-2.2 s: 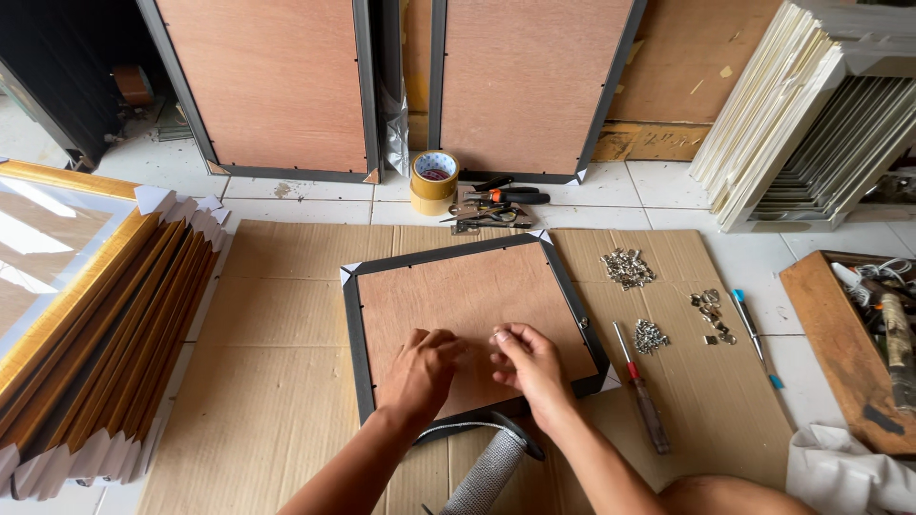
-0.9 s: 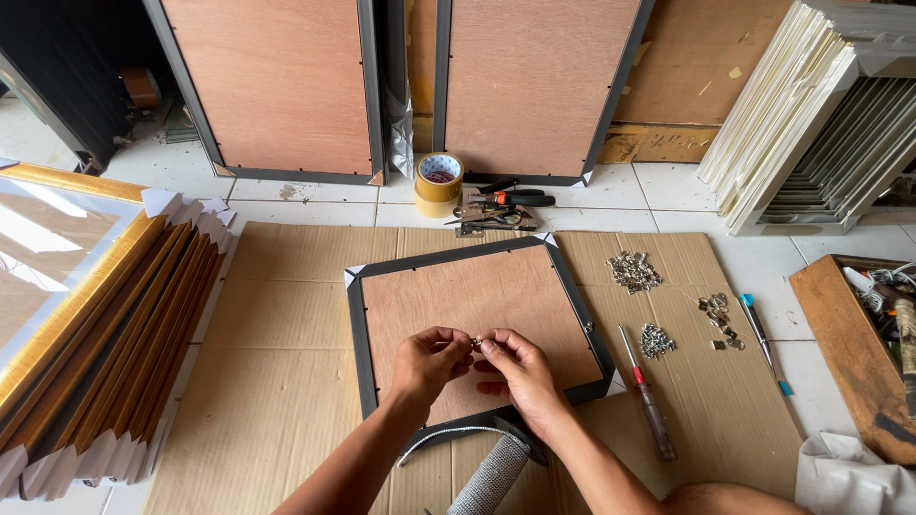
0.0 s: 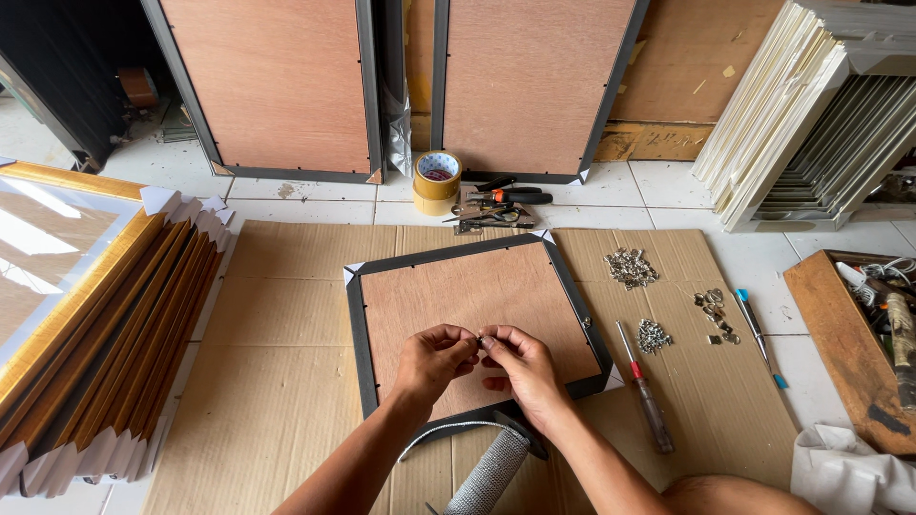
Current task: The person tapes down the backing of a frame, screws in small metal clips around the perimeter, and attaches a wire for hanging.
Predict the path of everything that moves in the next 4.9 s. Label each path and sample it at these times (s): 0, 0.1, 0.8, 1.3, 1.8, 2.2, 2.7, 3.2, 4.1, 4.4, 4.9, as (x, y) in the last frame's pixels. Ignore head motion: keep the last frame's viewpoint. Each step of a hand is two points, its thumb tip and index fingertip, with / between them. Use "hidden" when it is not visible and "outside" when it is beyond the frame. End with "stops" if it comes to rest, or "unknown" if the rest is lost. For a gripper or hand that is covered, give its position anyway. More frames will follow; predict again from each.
spool of white cord: (490, 473) (490, 473) (490, 473) (490, 473) (543, 473) (788, 432) (815, 449) stops
red-handled screwdriver: (646, 392) (646, 392) (646, 392) (646, 392) (646, 392) (646, 392) (671, 410) (436, 384) (349, 386) stops
small metal ring hanger with screw: (479, 342) (479, 342) (480, 340) (479, 344) (522, 354) (545, 377) (515, 366) (450, 371) (362, 379) stops
left hand: (477, 341)/(475, 344) (476, 341)/(476, 344) (479, 340)/(477, 344) (479, 346)/(479, 346) (517, 361)/(518, 359) (539, 386)/(540, 384) (508, 367)/(498, 361) (359, 374)/(360, 371) (357, 383)/(363, 370) (354, 380)/(359, 372) (354, 381)/(355, 377)
right hand: (486, 341)/(481, 335) (484, 342)/(480, 336) (487, 341)/(481, 334) (478, 340)/(478, 338) (564, 422)/(543, 403) (826, 396)/(780, 378) (662, 426)/(675, 388) (458, 405)/(440, 380) (384, 390)/(371, 367) stops

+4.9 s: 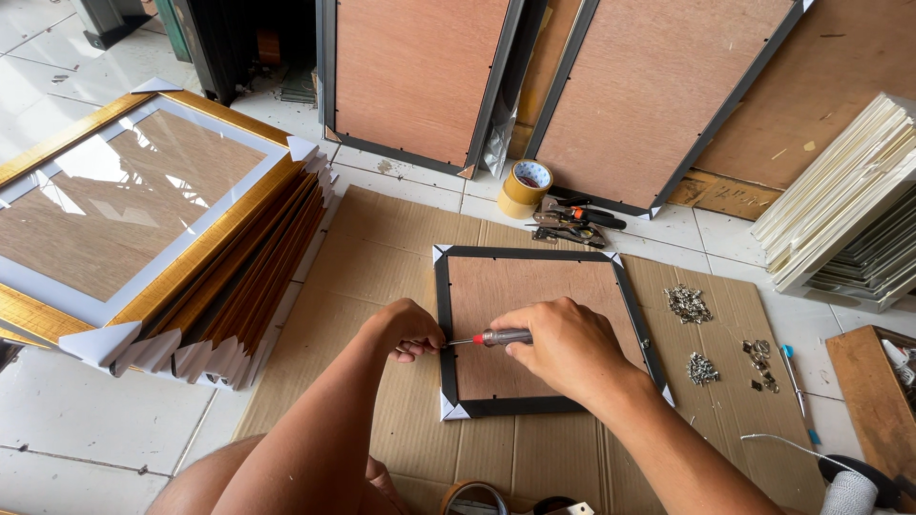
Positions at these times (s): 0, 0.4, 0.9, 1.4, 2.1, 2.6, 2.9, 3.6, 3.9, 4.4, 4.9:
red-handled screwdriver: (494, 338) (494, 338) (495, 339) (520, 344) (482, 327) (476, 323) (472, 321) (474, 326) (474, 332) (475, 331) (491, 331)
small metal ring hanger with screw: (442, 345) (444, 346) (443, 349) (463, 359) (449, 349) stops
left hand: (436, 348)/(436, 345) (436, 349)/(434, 346) (440, 348)/(440, 344) (457, 363)/(464, 351) (441, 356)/(448, 342) stops
right hand: (515, 349)/(499, 330) (515, 351)/(498, 330) (521, 347)/(494, 336) (533, 350)/(517, 331) (495, 324)/(480, 330) (488, 324)/(471, 329) (484, 323)/(468, 326) (481, 324)/(467, 316) (465, 303)/(492, 305) (461, 301)/(486, 302) (481, 303)/(513, 308)

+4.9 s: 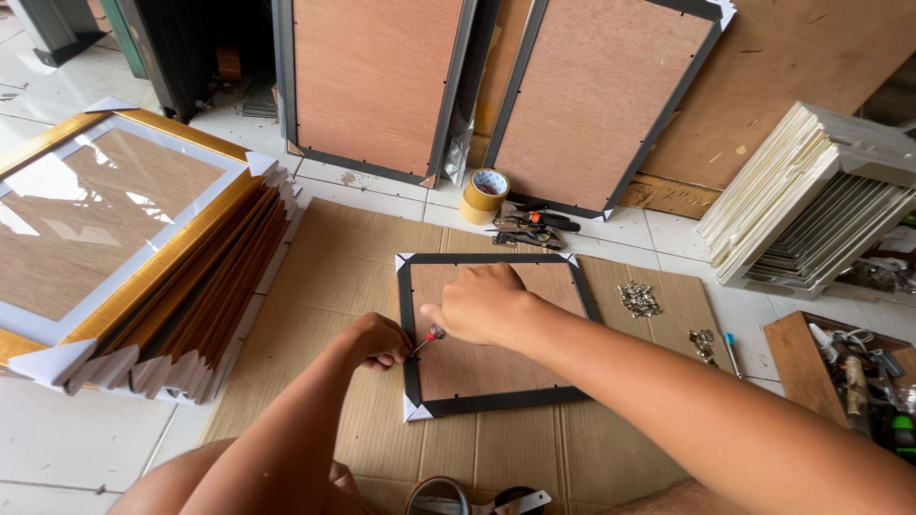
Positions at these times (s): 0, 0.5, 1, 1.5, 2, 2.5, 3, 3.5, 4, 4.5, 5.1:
red-handled screwdriver: (435, 332) (426, 330) (419, 332) (426, 329) (422, 318) (429, 325) (433, 325) (424, 326) (421, 326) (414, 329) (423, 323)
left hand: (401, 361)/(409, 349) (401, 361)/(408, 349) (400, 361)/(409, 348) (401, 363)/(409, 349) (401, 362)/(409, 349) (402, 360)/(411, 349) (401, 375)/(407, 362) (400, 374)/(404, 364) stops
right hand: (426, 306)/(460, 309) (415, 306)/(446, 304) (414, 310)/(437, 312) (418, 319)/(440, 298) (437, 313)/(401, 303) (443, 315)/(414, 320) (455, 314)/(440, 322) (436, 318)/(432, 322) (434, 323)/(422, 322) (409, 321)/(419, 315) (420, 312)/(441, 310)

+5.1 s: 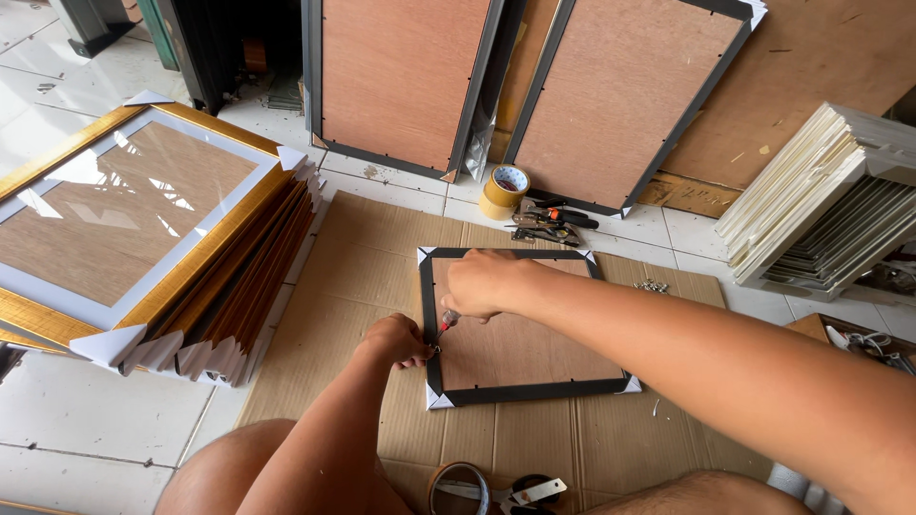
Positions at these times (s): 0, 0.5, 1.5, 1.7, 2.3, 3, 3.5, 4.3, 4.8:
red-handled screwdriver: (448, 319) (454, 322) (447, 323) (441, 329) (441, 326) (443, 321) (448, 322) (674, 486) (674, 486)
left hand: (426, 356)/(420, 357) (427, 357)/(422, 355) (429, 358)/(421, 356) (431, 358)/(423, 355) (428, 358)/(422, 356) (430, 357)/(421, 356) (425, 359)/(424, 357) (447, 356)/(420, 330) (628, 400)/(601, 369)
right hand: (446, 308)/(465, 306) (451, 306)/(480, 320) (440, 309)/(463, 319) (453, 310)/(452, 320) (459, 322)/(455, 323) (440, 313)/(457, 306) (447, 313)/(445, 302) (627, 431)/(622, 420) (769, 436)/(778, 456)

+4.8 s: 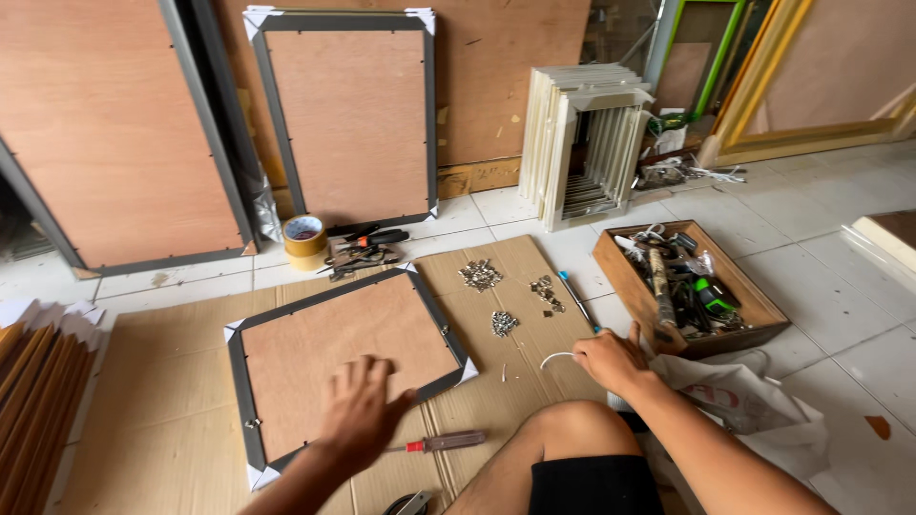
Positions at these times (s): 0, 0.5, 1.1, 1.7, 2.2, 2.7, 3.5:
spool of white cord: (618, 389) (611, 391) (617, 370) (654, 364) (611, 376) (541, 374) (535, 401)
left hand: (416, 389)/(398, 372) (606, 344)/(593, 341) (499, 287)/(515, 303) (546, 284)/(563, 304) (542, 296)/(562, 314) (555, 307)/(570, 320) (412, 234)/(418, 245)
right hand: (575, 355)/(586, 368) (624, 340)/(620, 353) (618, 323)/(613, 336) (675, 278)/(665, 283) (612, 334)/(608, 345) (553, 381)/(566, 358) (537, 342)/(536, 354)

